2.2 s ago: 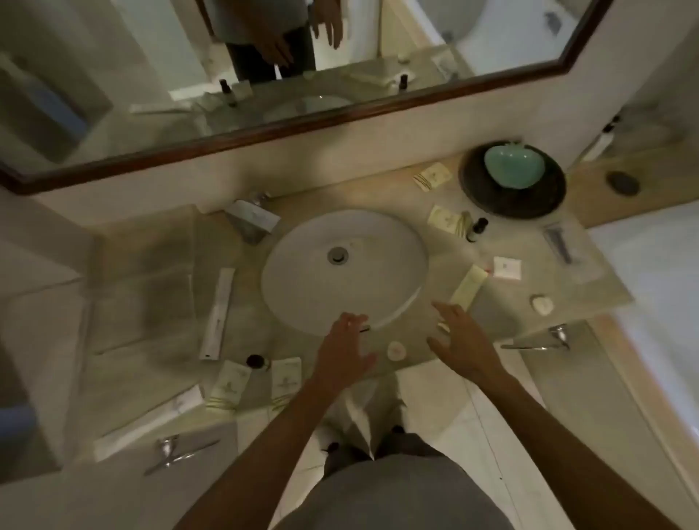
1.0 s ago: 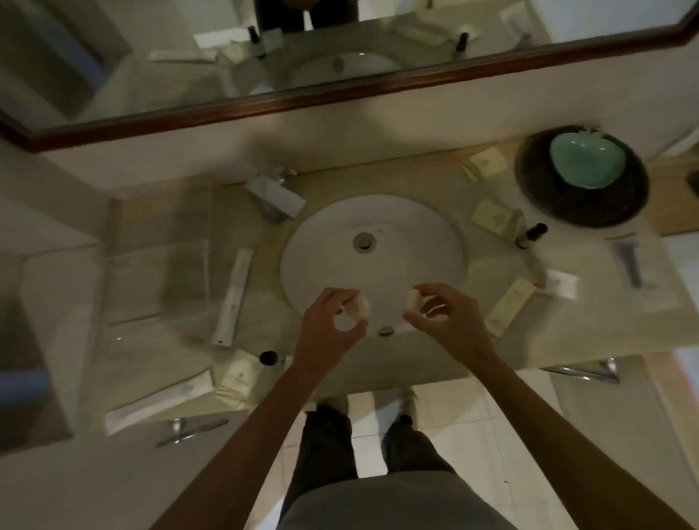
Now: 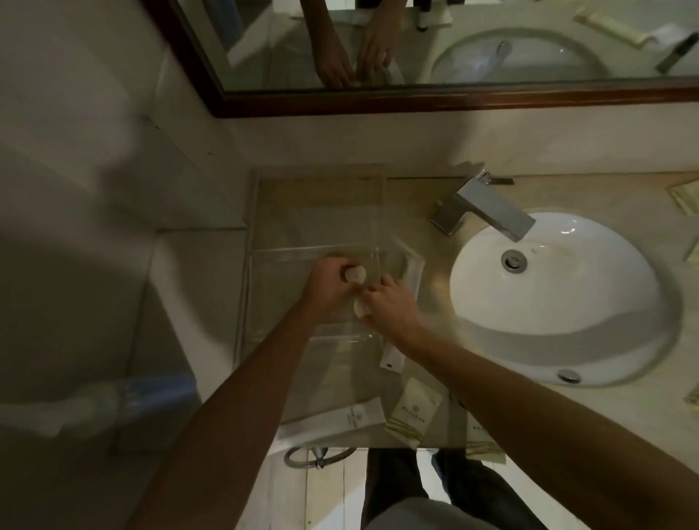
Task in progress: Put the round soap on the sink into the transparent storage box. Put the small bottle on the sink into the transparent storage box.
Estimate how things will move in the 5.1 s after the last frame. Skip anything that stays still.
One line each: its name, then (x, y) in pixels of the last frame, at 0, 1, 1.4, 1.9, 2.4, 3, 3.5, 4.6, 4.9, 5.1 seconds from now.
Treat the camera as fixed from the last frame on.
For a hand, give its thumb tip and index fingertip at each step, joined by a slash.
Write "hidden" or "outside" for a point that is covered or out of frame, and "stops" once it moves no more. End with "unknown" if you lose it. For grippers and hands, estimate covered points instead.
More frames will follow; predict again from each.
round white soap: (355, 274) (364, 291) stops
small bottle with black cap and white label: hidden (471, 410) (434, 331) (349, 273) (356, 275) stops
small bottle with black cap and beige label: outside outside outside outside outside outside (569, 263) (352, 261) stops
left hand: (362, 287)/(359, 269) (433, 382)/(443, 356) (431, 343)/(424, 321) (344, 281)/(340, 269) (345, 279)/(340, 267) (508, 305)/(518, 293) (500, 290)/(491, 269) (338, 269)/(337, 258) (339, 264)/(335, 260) (343, 271)/(335, 266)
right hand: (359, 314)/(360, 294) (470, 417)/(461, 395) (456, 361)/(457, 336) (446, 377)/(440, 363) (509, 353)/(501, 343) outside (570, 266)/(568, 253) (416, 325)/(410, 323) (438, 335)/(432, 332) (460, 342)/(455, 338)

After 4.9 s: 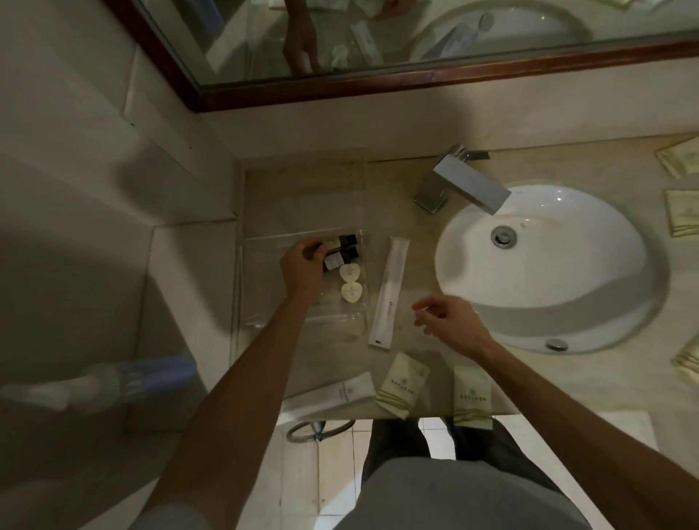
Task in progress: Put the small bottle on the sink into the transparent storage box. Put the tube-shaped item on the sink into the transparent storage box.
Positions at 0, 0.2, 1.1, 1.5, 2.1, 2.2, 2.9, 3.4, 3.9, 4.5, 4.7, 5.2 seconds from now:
long yellow packet: (688, 356) (688, 356) (688, 356) outside (616, 279) (592, 275) (289, 276) (294, 284) (290, 289) (292, 287) (296, 282) (309, 279)
long yellow packet: hidden hidden hidden hidden (689, 350) (680, 343) (329, 306) (299, 300) (290, 303) (292, 302) (298, 300) (307, 298)
left hand: (324, 248)/(320, 245) (326, 254)/(320, 250) outside/(694, 339) outside/(692, 345) (611, 288)/(611, 289) (583, 286)/(583, 287) (257, 286)/(260, 282) (270, 280)/(273, 278) (276, 285)/(273, 285) (281, 286)/(278, 277) (277, 280)/(276, 275) (271, 289)/(277, 279)
right hand: (419, 310)/(414, 308) (442, 316)/(438, 312) outside outside outside outside (358, 298)/(348, 295) (318, 290)/(310, 287) (300, 301)/(303, 295) (305, 302)/(303, 289) (314, 289)/(312, 276) (340, 257)/(339, 253)

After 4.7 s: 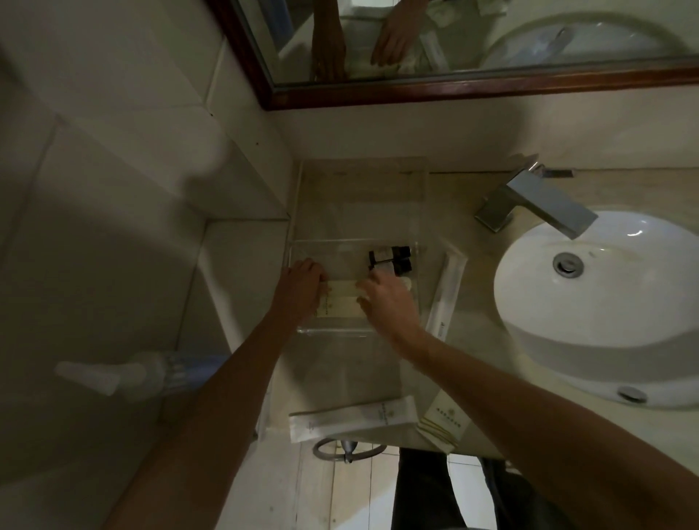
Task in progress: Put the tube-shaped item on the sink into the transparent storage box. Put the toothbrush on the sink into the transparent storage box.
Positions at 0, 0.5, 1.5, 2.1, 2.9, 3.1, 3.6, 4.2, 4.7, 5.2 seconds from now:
toothbrush in clear wrapper: outside outside outside outside outside outside (427, 276) (341, 263) (336, 267) (327, 265)
left hand: (322, 286)/(322, 280) (316, 294)/(323, 284) (493, 392)/(483, 365) outside outside outside (395, 263)/(405, 261) (306, 262)/(305, 267) (306, 260)/(296, 257) (538, 341)/(522, 315)
right hand: (362, 299)/(360, 285) (392, 268)/(391, 264) (548, 416)/(543, 382) outside outside outside (442, 296)/(452, 287) (377, 258)/(378, 261) (456, 287)/(450, 279) (667, 360)/(688, 342)

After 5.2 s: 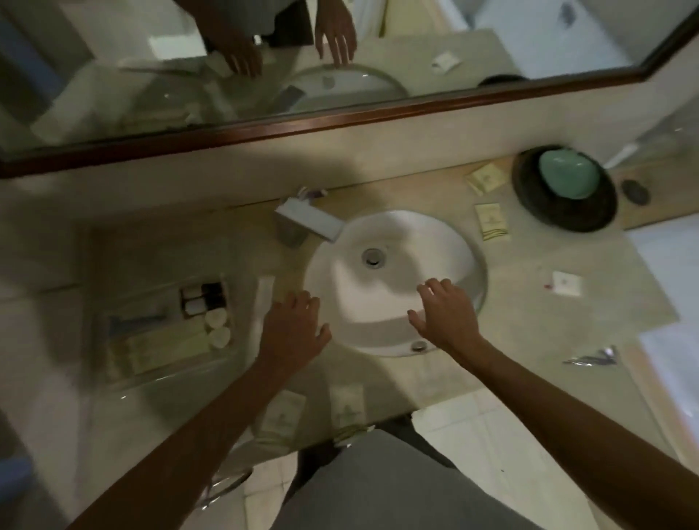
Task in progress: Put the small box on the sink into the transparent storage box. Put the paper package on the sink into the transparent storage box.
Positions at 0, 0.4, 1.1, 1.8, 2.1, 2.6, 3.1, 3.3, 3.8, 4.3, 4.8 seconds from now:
small white box: (566, 284) (558, 284) (488, 268) (236, 295) (178, 309) (153, 310) (144, 309) stops
pale paper sachet: (348, 411) (348, 411) (348, 411) (348, 411) (348, 411) (348, 411) (348, 411) (348, 411) (329, 414) (283, 412) (299, 399)
pale paper sachet: (281, 419) (281, 419) (281, 419) (281, 419) (281, 419) (281, 419) (281, 419) (281, 419) (281, 419) (273, 432) (294, 408)
left hand: (322, 331)/(309, 313) (417, 324)/(416, 317) (393, 328)/(389, 322) (242, 333)/(224, 329) (153, 354)/(149, 351) (129, 338)/(130, 327) (167, 331)/(168, 326) (225, 353)/(220, 347) (263, 405)/(254, 397) (272, 421)/(250, 416) (307, 421)/(272, 411)
right hand: (413, 315)/(425, 298) (564, 297)/(567, 275) (485, 274)/(498, 280) (228, 303)/(242, 314) (208, 307)/(230, 330) (278, 325)/(285, 332) (295, 334)/(298, 336) (324, 345)/(326, 345) (332, 405)/(335, 396) (286, 406)/(298, 405) (302, 383)/(317, 386)

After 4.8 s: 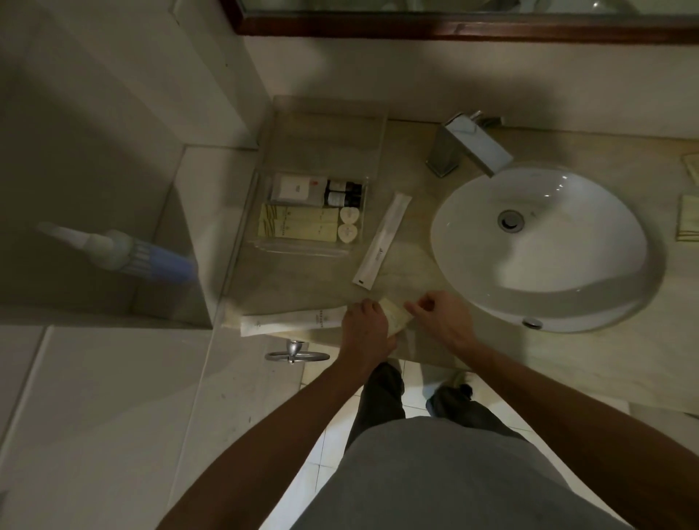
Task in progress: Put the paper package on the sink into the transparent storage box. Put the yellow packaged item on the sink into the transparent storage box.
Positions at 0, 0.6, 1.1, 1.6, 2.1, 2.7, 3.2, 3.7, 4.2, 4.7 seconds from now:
pale paper sachet: (393, 316) (396, 313) (289, 213) (287, 220) hidden hidden (270, 226) stops
pale paper sachet: (390, 319) (394, 315) (287, 214) (284, 220) hidden hidden (270, 224) stops
small yellow sachet: (689, 217) (689, 217) (689, 217) (689, 217) (689, 217) (689, 217) (689, 217) (691, 219) outside outside
left hand: (397, 335)/(370, 314) (390, 344)/(380, 309) (289, 226)/(279, 198) (282, 235)/(288, 200) (298, 228)/(304, 211) (314, 196)/(310, 187) (557, 221)/(558, 196) (640, 236)/(636, 216) (629, 231)/(626, 210) (630, 233)/(628, 211)
right hand: (406, 301)/(417, 311) (421, 283)/(429, 294) (423, 280)/(428, 287) (418, 281)/(420, 286) (441, 284)/(440, 287) (461, 289)/(459, 289) (661, 238)/(682, 220) (692, 247)/outside outside outside

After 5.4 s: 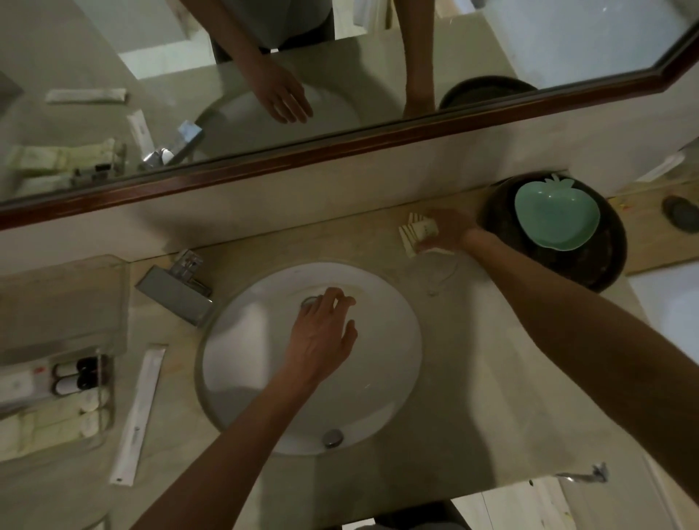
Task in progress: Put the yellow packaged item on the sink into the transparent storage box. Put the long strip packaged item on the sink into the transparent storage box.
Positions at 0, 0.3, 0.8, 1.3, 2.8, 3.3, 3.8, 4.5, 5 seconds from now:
small yellow sachet: (419, 234) (380, 304) (345, 333) (75, 437) (19, 441) (19, 441) (19, 441) (19, 441) hidden
small yellow sachet: (418, 227) (377, 294) (346, 322) (84, 425) (11, 441) (11, 441) (11, 441) (11, 441) hidden
long white strip packet: (139, 414) (139, 414) (139, 414) (139, 414) (134, 422) (129, 470) (81, 457) outside outside
long white strip packet: outside outside outside outside outside outside outside outside (9, 457)
left hand: (352, 321)/(350, 300) (364, 336)/(358, 273) (333, 355)/(328, 313) (71, 478)/(54, 427) outside (13, 508)/(3, 475) outside outside outside
right hand: (416, 248)/(429, 212) (364, 298)/(369, 290) (333, 329)/(341, 321) (330, 353)/(346, 330) (148, 402)/(123, 396) (159, 469)/(152, 449) (119, 457)/(127, 442) (26, 430)/(41, 410) (66, 402)/(76, 392)

